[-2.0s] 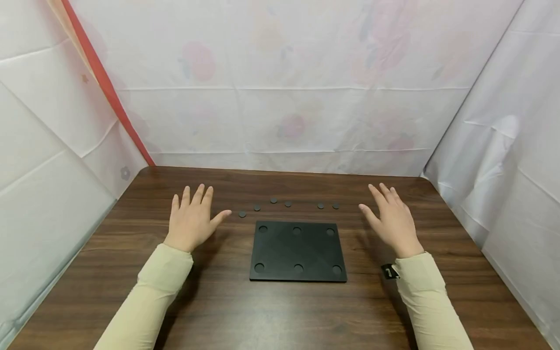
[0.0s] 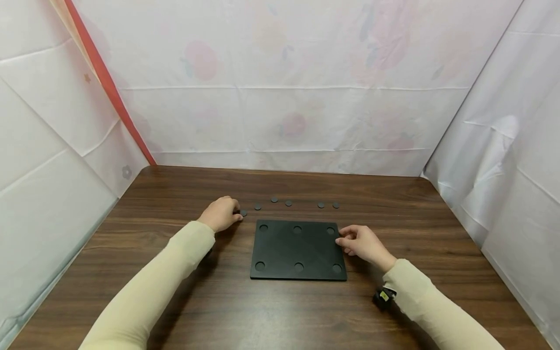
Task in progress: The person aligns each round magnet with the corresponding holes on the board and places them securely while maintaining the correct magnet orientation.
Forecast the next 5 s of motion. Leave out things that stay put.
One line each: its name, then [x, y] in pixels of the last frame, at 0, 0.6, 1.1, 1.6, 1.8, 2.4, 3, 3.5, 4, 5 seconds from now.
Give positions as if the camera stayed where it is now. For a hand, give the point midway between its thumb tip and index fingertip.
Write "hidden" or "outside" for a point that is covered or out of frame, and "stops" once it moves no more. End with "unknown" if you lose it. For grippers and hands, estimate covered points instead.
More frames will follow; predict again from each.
small round dark magnet: [243, 212] [243, 212] [243, 212] [243, 212] [243, 212] [243, 213] [242, 211] [248, 212] [257, 216] [264, 224]
left hand: [232, 216] [232, 216] [233, 215] [234, 215] [234, 215] [233, 214] [231, 213] [236, 215] [247, 219] [255, 228]

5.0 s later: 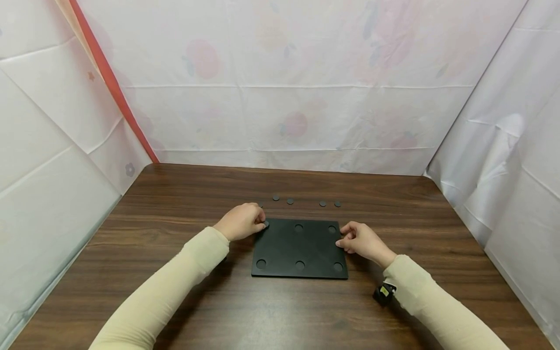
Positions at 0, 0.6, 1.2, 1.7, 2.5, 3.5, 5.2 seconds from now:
left hand: [256, 226] [257, 228] [257, 228] [257, 228] [257, 224] [252, 200] [253, 205]

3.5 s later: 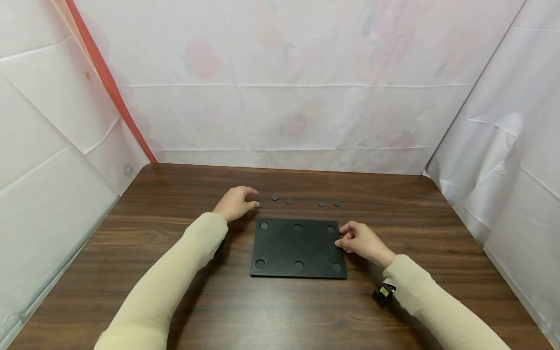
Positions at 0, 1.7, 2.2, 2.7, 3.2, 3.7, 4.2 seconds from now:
left hand: [251, 200] [252, 205] [251, 205] [250, 207] [250, 208] [249, 210] [250, 216]

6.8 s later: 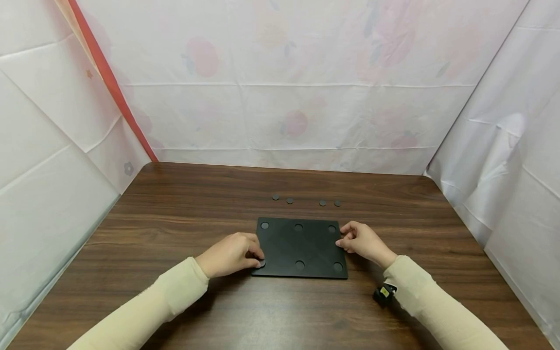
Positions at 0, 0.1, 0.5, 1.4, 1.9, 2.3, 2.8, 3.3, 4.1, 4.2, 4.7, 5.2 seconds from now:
left hand: [255, 266] [255, 267] [254, 267] [255, 266] [255, 267] [255, 266] [259, 257] [264, 230] [268, 200] [268, 197] stops

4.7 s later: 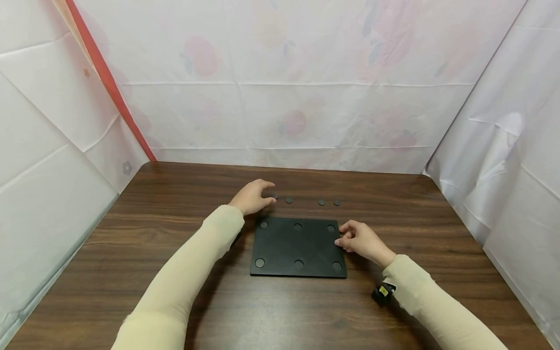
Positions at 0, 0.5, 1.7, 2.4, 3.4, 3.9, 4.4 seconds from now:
small round dark magnet: [275, 196] [275, 196] [274, 197] [274, 199] [275, 200] [276, 203] [281, 208]
left hand: [267, 193] [268, 194] [268, 198] [267, 200] [269, 200] [269, 204] [274, 210]

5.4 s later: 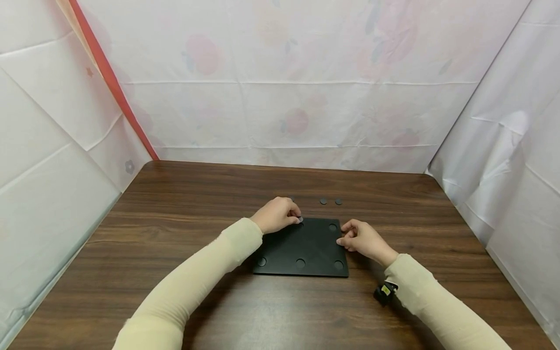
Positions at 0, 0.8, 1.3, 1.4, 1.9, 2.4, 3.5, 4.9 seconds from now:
left hand: [293, 221] [294, 227] [294, 226] [294, 226] [295, 226] [295, 226] [292, 224] [254, 217]

